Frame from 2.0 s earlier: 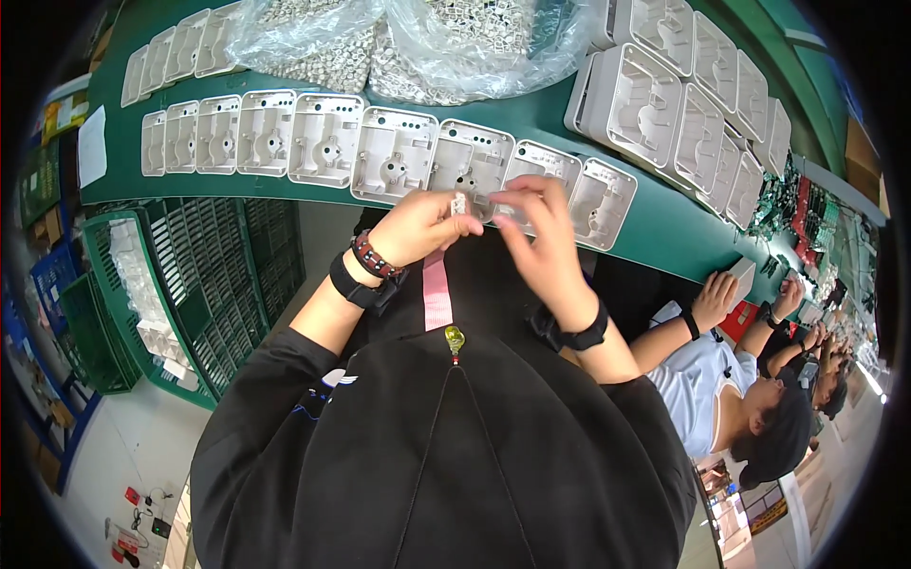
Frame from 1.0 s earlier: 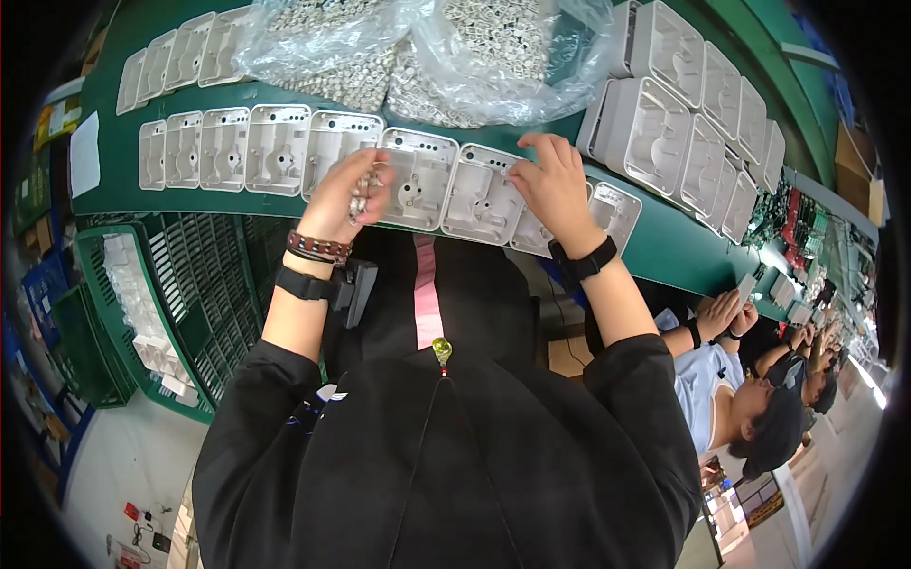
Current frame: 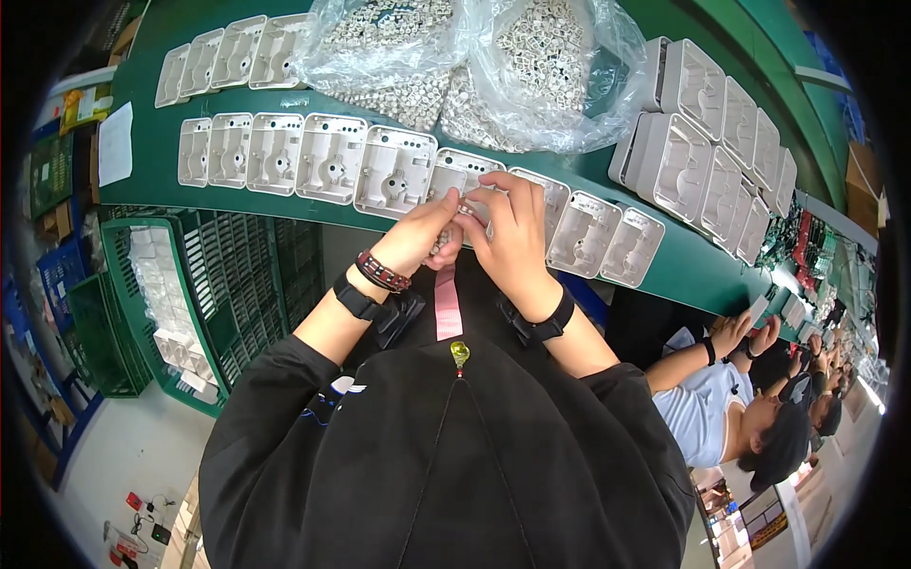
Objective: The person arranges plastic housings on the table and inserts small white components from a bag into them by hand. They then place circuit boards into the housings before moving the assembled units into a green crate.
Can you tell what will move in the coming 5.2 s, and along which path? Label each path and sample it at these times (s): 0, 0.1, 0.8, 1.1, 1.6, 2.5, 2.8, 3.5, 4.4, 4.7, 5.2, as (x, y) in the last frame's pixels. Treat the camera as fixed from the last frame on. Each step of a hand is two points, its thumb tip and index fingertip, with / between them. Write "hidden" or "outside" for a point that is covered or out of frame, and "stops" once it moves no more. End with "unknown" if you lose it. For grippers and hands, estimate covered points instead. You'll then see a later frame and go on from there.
handful of small white components: (444, 238) (441, 238) (398, 212) (375, 199) (371, 208) (336, 201) (300, 183) hidden (351, 189) (346, 180) (270, 169)
left hand: (451, 187)/(462, 230) (452, 187)/(456, 232) (406, 165)/(427, 187) (380, 157)/(401, 167) (389, 168)/(405, 162) (347, 153)/(369, 155) (299, 139)/(312, 140) (299, 135)/(298, 130) (348, 168)/(352, 185) (347, 161)/(350, 179) (255, 138)/(260, 135)
right hand: (465, 216)/(472, 198) (465, 215)/(472, 200) (490, 174)/(493, 169) (488, 175)/(489, 170) (425, 184)/(418, 165) (425, 156)/(426, 147) (432, 151)/(432, 147) (451, 173)/(444, 154) (359, 196)/(353, 174) (356, 186)/(351, 171) (370, 137)/(373, 132)

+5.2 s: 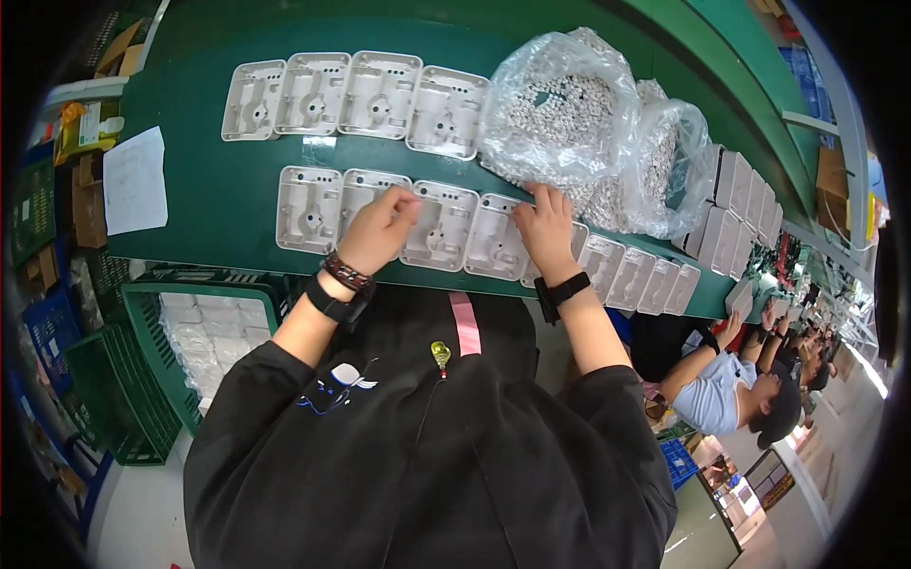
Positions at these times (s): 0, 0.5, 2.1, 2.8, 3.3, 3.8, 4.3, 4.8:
handful of small white components: (445, 247) (358, 233) hidden (322, 221) (339, 221) (343, 251) (280, 221) (286, 218)
left hand: (418, 209)/(413, 204) (369, 180)/(389, 199) (407, 234)/(400, 241) (311, 173)/(326, 181) (332, 183)/(347, 179) (354, 213)/(374, 203) (287, 196)/(299, 187) (279, 201)/(282, 186)
right hand: (522, 217)/(524, 212) (521, 214)/(522, 210) (438, 242)/(440, 236) (455, 204)/(451, 194) (351, 221)/(340, 208) (351, 249)/(343, 243) (392, 212)/(391, 205) (400, 186)/(402, 181)

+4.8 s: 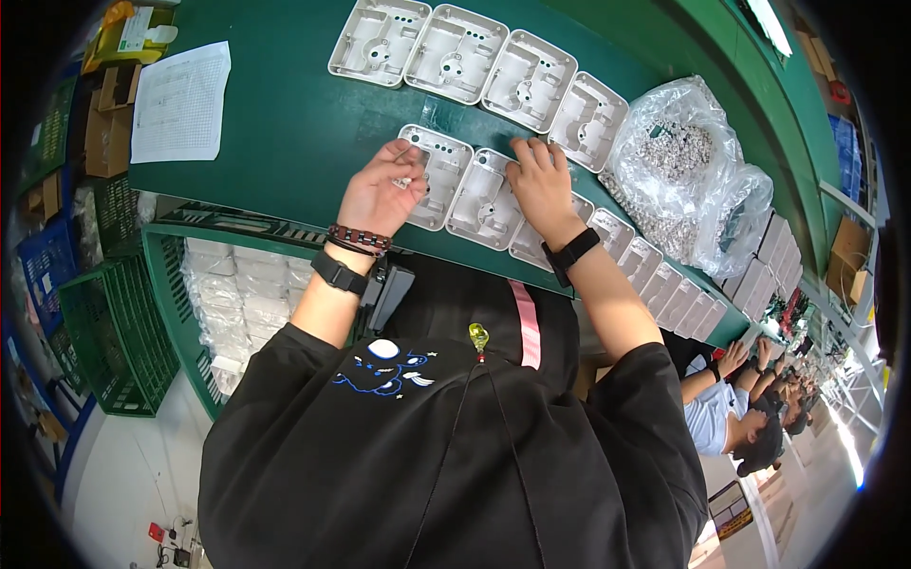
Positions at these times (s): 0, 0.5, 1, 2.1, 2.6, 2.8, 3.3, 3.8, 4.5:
handful of small white components: (403, 181) (442, 185) (441, 196) hidden hidden hidden hidden hidden hidden
left hand: (400, 160)/(404, 143) (431, 168)/(454, 155) (426, 169)/(461, 178) (411, 179)/(398, 152) (440, 162)/(439, 143) (428, 159)/(432, 140) (649, 140)/(656, 125) (610, 96)/(612, 73) (620, 70)/(608, 57)
right hand: (517, 175)/(518, 171) (484, 196)/(482, 185) (455, 201)/(453, 190) (454, 150)/(448, 142) (552, 241)/(550, 229) (578, 255)/(581, 244) (654, 330)/(661, 323) (680, 340)/(684, 337) (666, 335)/(670, 334)

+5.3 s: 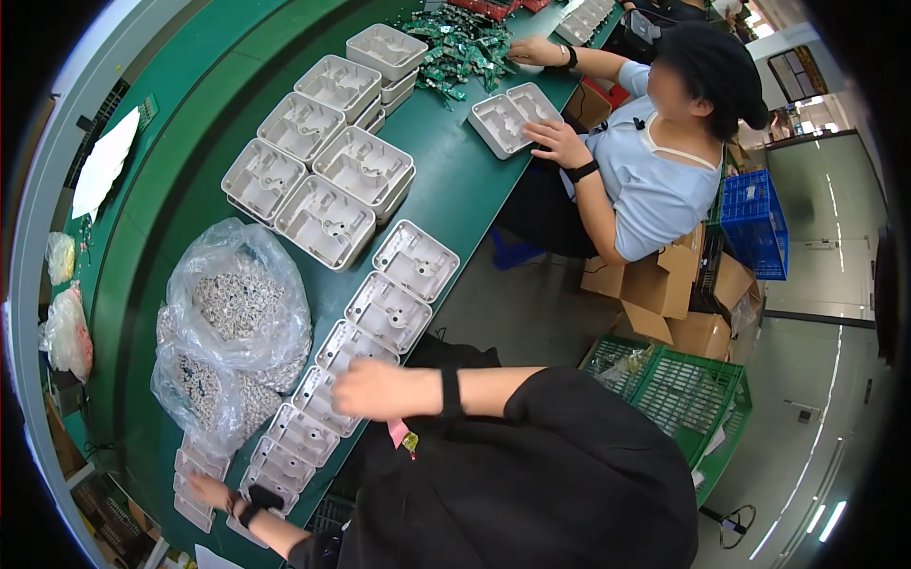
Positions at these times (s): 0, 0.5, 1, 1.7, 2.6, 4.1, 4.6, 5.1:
white plastic housing: (250, 531) (250, 531) (249, 523) (247, 525) (245, 537) (264, 517) stops
white plastic housing: (252, 521) (252, 521) (257, 506) (257, 507) (258, 521) (273, 494) stops
white plastic housing: (268, 489) (268, 489) (270, 486) (269, 487) (271, 495) (286, 468) stops
white plastic housing: (282, 465) (282, 465) (285, 459) (285, 459) (291, 464) (301, 437) stops
white plastic housing: (302, 435) (302, 435) (308, 430) (308, 429) (316, 427) (324, 400) stops
white plastic housing: (325, 400) (325, 400) (336, 397) (337, 394) (343, 388) (362, 355) stops
white plastic housing: (353, 354) (353, 354) (363, 356) (363, 351) (366, 346) (387, 310) stops
white plastic housing: (389, 314) (389, 314) (393, 310) (391, 306) (387, 303) (419, 262) stops
white plastic housing: (416, 260) (416, 260) (411, 259) (408, 255) (411, 249) (442, 218) stops
handful of small white components: hidden hidden hidden hidden hidden (286, 448) (288, 441) (305, 381)
left hand: (189, 472)/(187, 468) (268, 520)/(265, 523) (261, 538)/(263, 543) (268, 530)/(274, 533) (270, 536)/(271, 537) (253, 436)/(277, 416) (255, 426)/(285, 398) (300, 389)/(316, 373)
right hand: (360, 401)/(361, 396) (426, 234)/(435, 208) (417, 250)/(426, 221) (415, 259)/(430, 214) (427, 247)/(433, 204) (290, 454)/(274, 440) (290, 444)/(280, 432) (311, 374)/(300, 369)

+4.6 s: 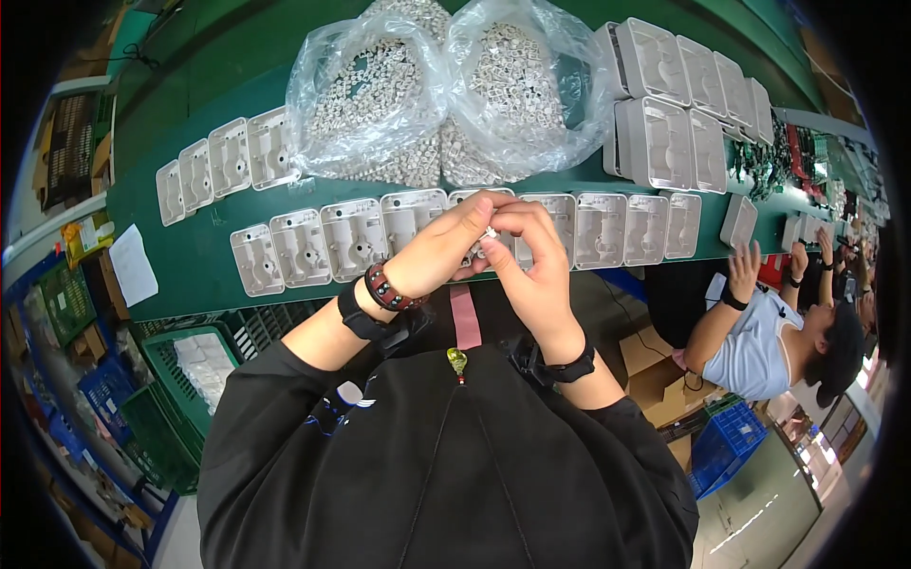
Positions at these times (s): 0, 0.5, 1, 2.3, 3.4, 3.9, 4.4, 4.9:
handful of small white components: (484, 239) (571, 218) hidden (207, 231) (215, 196) (196, 208) (193, 198) (189, 217)
left hand: (486, 193)/(517, 200) (567, 220)/(575, 221) (602, 250)/(586, 267) (200, 221)/(209, 228) (219, 189)/(223, 193) (194, 186)/(198, 181) (197, 202)/(193, 181) (194, 202)/(188, 190)
right hand: (482, 244)/(488, 224) (590, 223)/(580, 206) (615, 250)/(626, 238) (304, 115)/(302, 111) (225, 192)/(215, 177) (254, 129)/(249, 125) (242, 140)/(227, 136) (198, 183)/(193, 179)

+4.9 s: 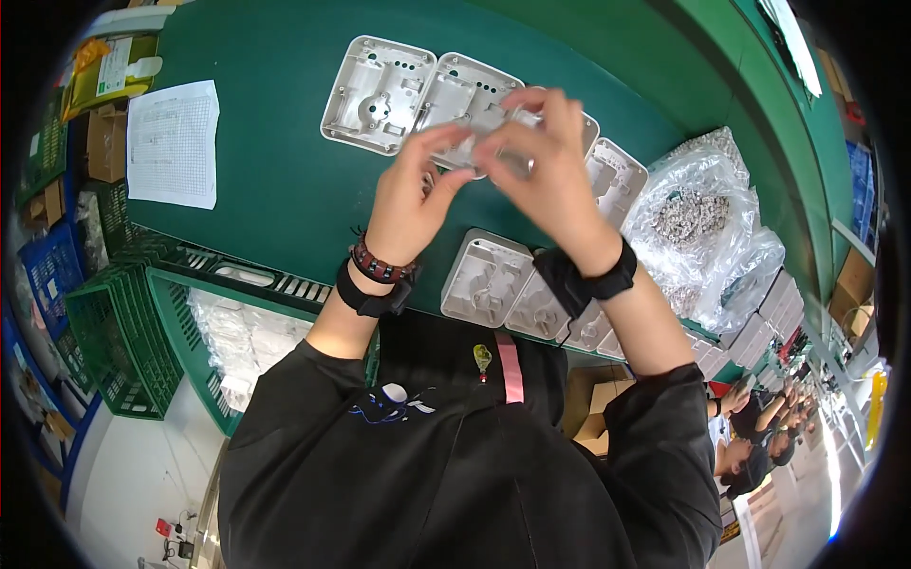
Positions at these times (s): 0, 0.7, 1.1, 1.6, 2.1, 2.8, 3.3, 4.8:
handful of small white components: (430, 179) (375, 192) (456, 123) (449, 123) (381, 144) (402, 167) (404, 164) hidden
left hand: (457, 165)/(452, 136) (373, 162)/(373, 138) (461, 131)/(460, 115) (480, 110)/(483, 108) (368, 108)/(374, 93) (387, 120)/(408, 121) (399, 137)/(429, 145) (674, 222)/(687, 217)
right hand: (493, 149)/(495, 140) (497, 92)/(493, 84) (497, 102)/(497, 92) (506, 115)/(504, 103) (500, 86)/(503, 82) (482, 105)/(475, 96) (419, 152)/(417, 141) (678, 439)/(686, 414)

